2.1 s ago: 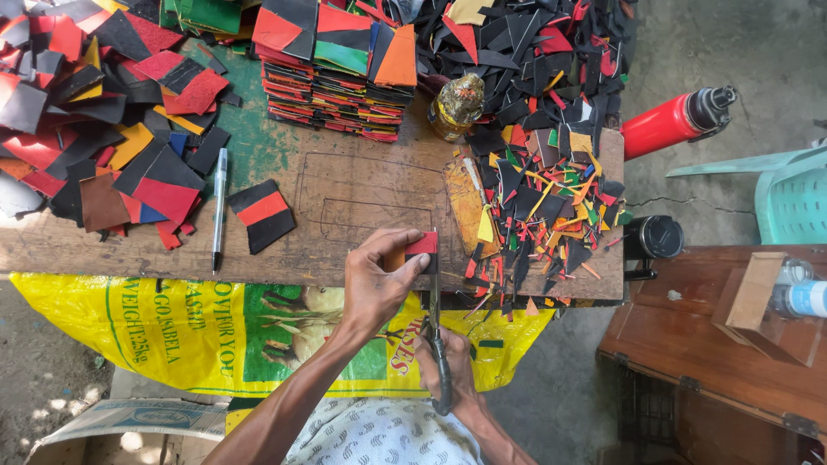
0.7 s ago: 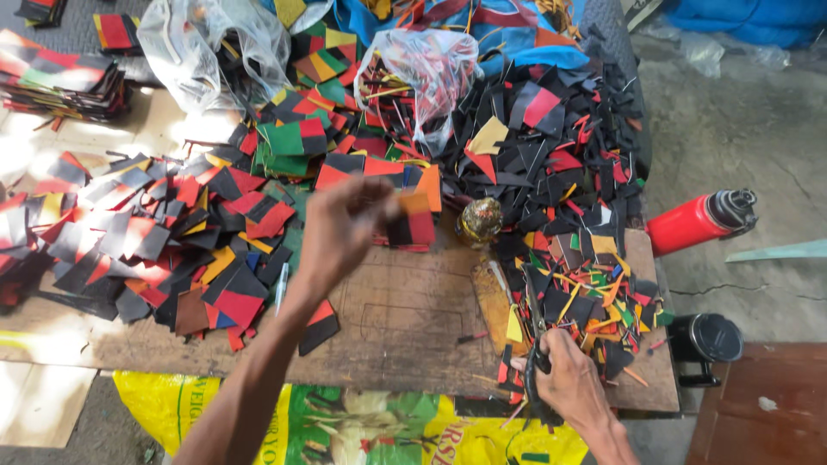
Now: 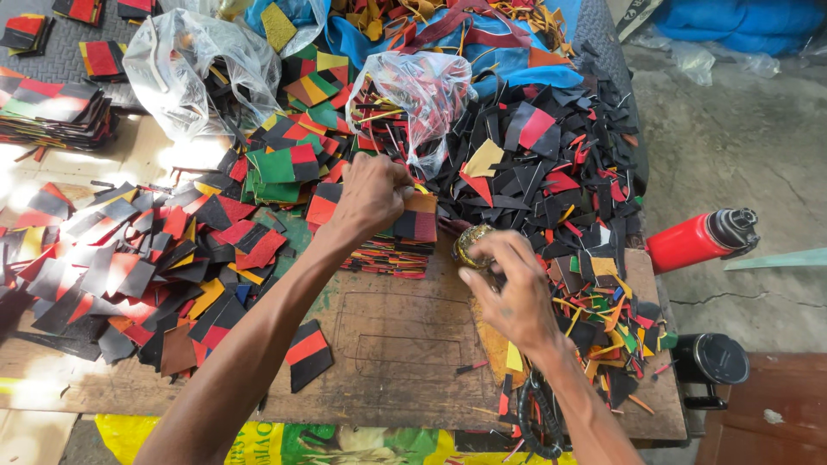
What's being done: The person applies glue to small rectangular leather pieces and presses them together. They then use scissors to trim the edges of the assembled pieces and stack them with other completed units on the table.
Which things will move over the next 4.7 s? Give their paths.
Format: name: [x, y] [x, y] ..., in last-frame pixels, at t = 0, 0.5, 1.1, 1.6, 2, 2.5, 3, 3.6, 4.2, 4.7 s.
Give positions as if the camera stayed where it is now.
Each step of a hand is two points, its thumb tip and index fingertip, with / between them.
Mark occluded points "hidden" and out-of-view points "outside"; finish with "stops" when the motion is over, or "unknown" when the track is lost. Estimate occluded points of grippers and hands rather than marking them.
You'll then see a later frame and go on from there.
orange, red and black leather patch: [419, 217] [415, 220] [415, 221] [413, 223] [414, 223] [417, 222] [398, 229] stops
black leather patch with red corner: hidden hidden hidden hidden hidden hidden hidden [288, 345] [397, 380] [371, 360]
left hand: [408, 189]/[409, 179] [372, 248]/[390, 179] [373, 246]/[384, 183] [375, 248]/[384, 186] [336, 232]/[340, 171] [336, 231]/[342, 193] [195, 342]/[173, 328] [263, 340]/[255, 317] [337, 403]/[330, 391] [339, 401]/[333, 388]
right hand: [467, 275]/[474, 253] [410, 254]/[406, 208] [408, 252]/[402, 205] [411, 255]/[399, 215] [410, 255]/[401, 217] [408, 253]/[403, 210] [412, 395]/[412, 380] [417, 391]/[415, 382] [416, 416]/[419, 358] [384, 397]/[402, 335]

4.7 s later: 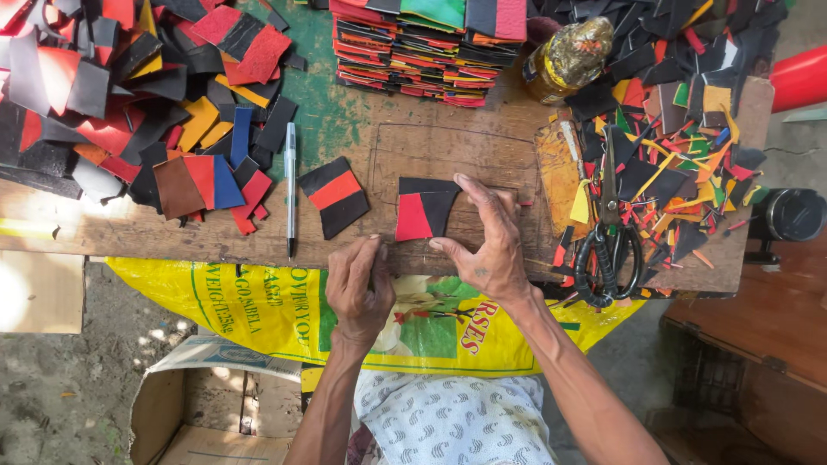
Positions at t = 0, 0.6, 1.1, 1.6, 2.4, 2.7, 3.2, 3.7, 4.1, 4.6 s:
black-handled scissors: [607, 235] [607, 235] [607, 235] [618, 232] [490, 356] [469, 356] [468, 348] [473, 339] stops
black leather patch with red corner: [425, 209] [425, 209] [425, 209] [433, 208] [428, 230] [433, 243] [437, 246] [448, 248] stops
left hand: [380, 250]/[375, 237] [378, 248]/[374, 237] [378, 250]/[373, 237] [429, 214]/[409, 163] [438, 240]/[428, 215] [445, 256]/[433, 225] [450, 262]/[438, 230] [460, 266]/[449, 233] [462, 268]/[453, 236] [462, 269]/[454, 237]
right hand: [431, 247]/[462, 179] [465, 224]/[491, 179] [597, 191]/[601, 190] [613, 282]/[639, 251] [457, 388]/[467, 379] [433, 365]/[447, 345] [433, 347]/[449, 338] [451, 344]/[454, 344] stops

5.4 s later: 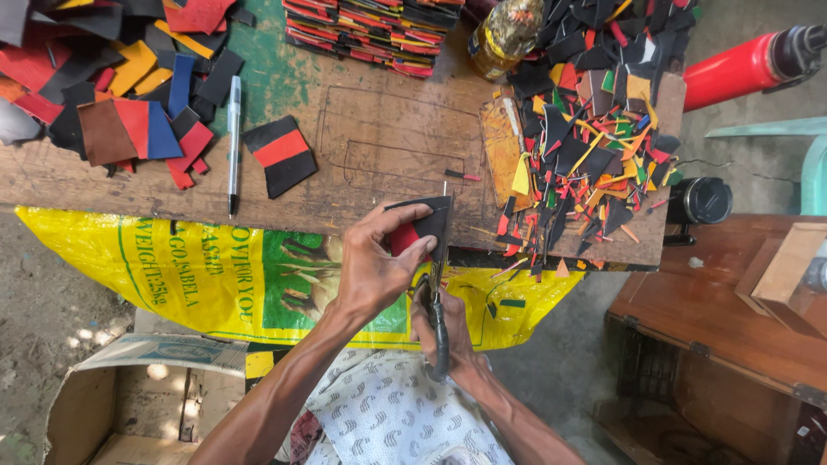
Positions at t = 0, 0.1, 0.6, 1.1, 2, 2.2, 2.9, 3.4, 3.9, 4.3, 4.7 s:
black-handled scissors: [437, 300] [436, 301] [431, 300] [464, 265] [530, 183] stops
black leather patch with red corner: [419, 229] [418, 230] [417, 232] [397, 177] [367, 158] [369, 160] [361, 173] stops
left hand: [431, 242]/[426, 208] [431, 243]/[427, 209] [432, 246]/[429, 214] [416, 206]/[417, 167] [358, 189]/[359, 92] [354, 190]/[358, 103] outside outside outside outside outside
right hand: [414, 308]/[416, 307] [415, 311]/[414, 310] [412, 304]/[415, 316] [447, 265]/[463, 287] [429, 209]/[434, 174] [427, 212]/[428, 199] [358, 192]/[368, 158] [372, 174]/[368, 161] [372, 171]/[368, 157] [383, 175]/[370, 159] [362, 197]/[373, 163]

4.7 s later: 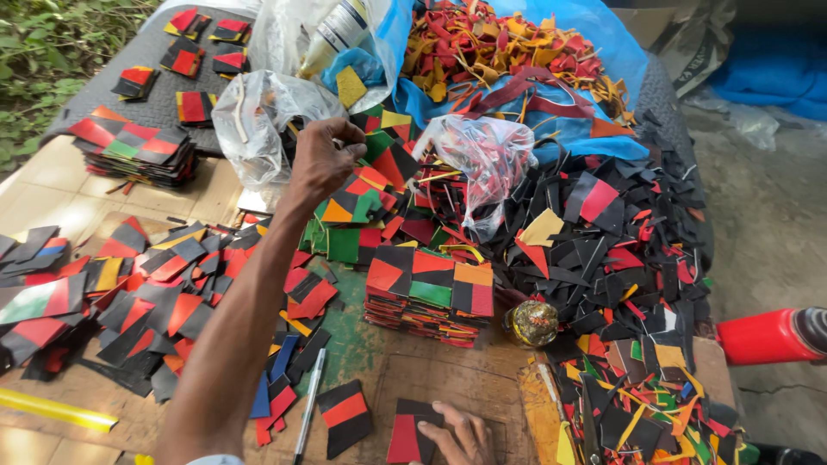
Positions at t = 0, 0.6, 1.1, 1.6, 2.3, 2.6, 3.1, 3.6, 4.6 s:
green, orange and black notched leather patch: [385, 158] [396, 304] [464, 451] [468, 448] outside outside outside [479, 459] [480, 459]
bunch of green multicoloured leather patches: [344, 230] [344, 230] [344, 230] [344, 230] [344, 230] [344, 230] [345, 246] [348, 237] [256, 212]
left hand: [359, 151]/[361, 141] [397, 261]/[398, 249] [417, 452]/[418, 418] [447, 432]/[464, 388] outside outside [359, 203]/[328, 174] [361, 215]/[317, 194] [322, 213]/[321, 188]
right hand: [413, 461]/[424, 427] [435, 449]/[444, 417] outside outside outside outside/[490, 448] [499, 444]/[504, 428] [498, 438]/[505, 425] [492, 445]/[493, 432]

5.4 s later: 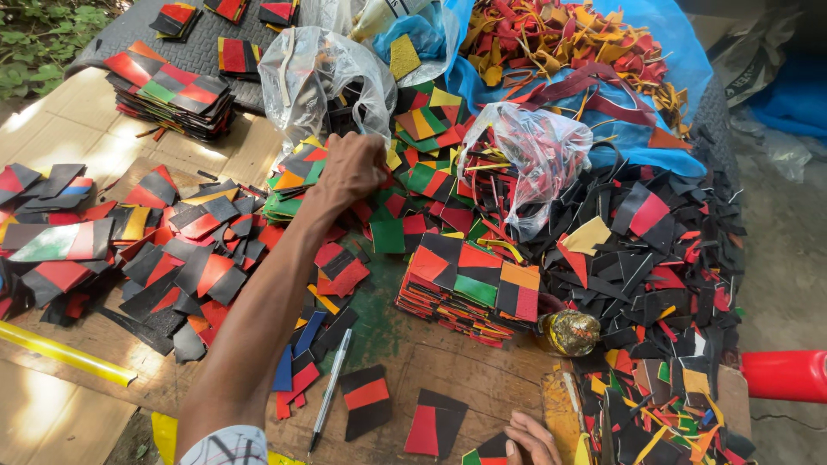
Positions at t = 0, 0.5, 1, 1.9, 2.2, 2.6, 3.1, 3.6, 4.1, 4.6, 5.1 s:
black leather patch with red corner: [434, 424] [434, 424] [434, 424] [434, 424] [434, 424] [434, 424] [434, 424] [434, 424] [434, 424] [452, 432] [455, 438]
green, orange and black notched leather patch: [488, 452] outside outside outside outside outside outside outside outside outside outside
red, black and green striped leather patch: hidden [352, 190] [442, 439] outside [374, 334] [388, 273] [289, 345] outside outside outside outside
black and red leather patch with detachable green square: [399, 234] [399, 234] [399, 234] [399, 234] [399, 234] [408, 240] [358, 310] outside outside outside [503, 459]
bunch of green multicoloured leather patches: [300, 183] [322, 215] stops
left hand: [384, 175]/[381, 160] [351, 174]/[351, 152] [419, 405]/[422, 397] [456, 425]/[457, 421] [381, 290]/[374, 287] [385, 241]/[378, 241] [319, 289]/[319, 284] [438, 444]/[441, 432] outside outside/[452, 444] outside/[451, 443]
right hand: [512, 439]/[512, 432] [509, 449]/[511, 439] outside outside [543, 463]/[552, 451] [538, 456]/[550, 446] outside/[560, 441] outside outside/[548, 462] outside/[512, 415] outside/[521, 415]

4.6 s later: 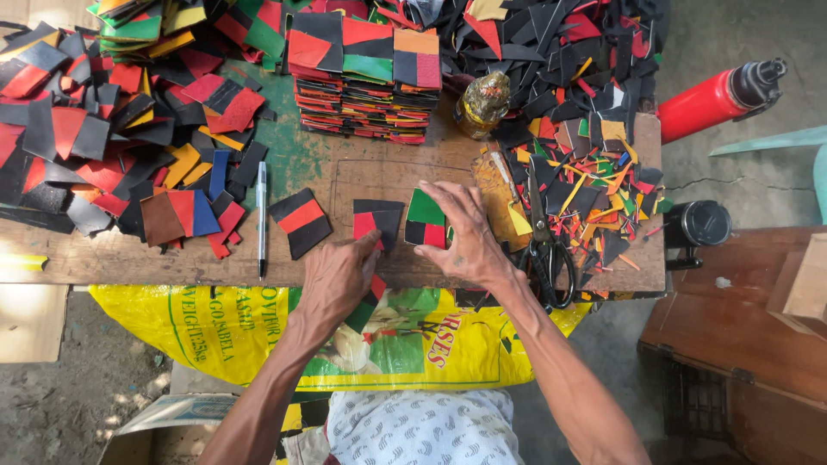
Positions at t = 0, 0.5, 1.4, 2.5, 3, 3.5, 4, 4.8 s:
green, orange and black notched leather patch: [464, 239] [455, 235] [479, 243] [482, 252] stops
red, black and green striped leather patch: [366, 302] [366, 303] [368, 302] [241, 77] stops
black and red leather patch with detachable green square: [428, 220] [419, 222] [424, 222] [437, 238] [426, 292] [422, 291] [417, 279] [410, 261]
left hand: [375, 255]/[377, 234] [375, 256]/[377, 233] [372, 269]/[365, 247] [381, 247]/[379, 217] [421, 294]/[422, 281] [406, 297]/[408, 287] [390, 333]/[415, 325] [395, 261]/[392, 242]
right hand: [419, 254]/[422, 184] [423, 258]/[432, 184] [476, 249]/[479, 226] [457, 232]/[454, 208] [426, 274]/[427, 275] [424, 275]/[421, 269] [442, 254]/[437, 249] [421, 256]/[422, 236]

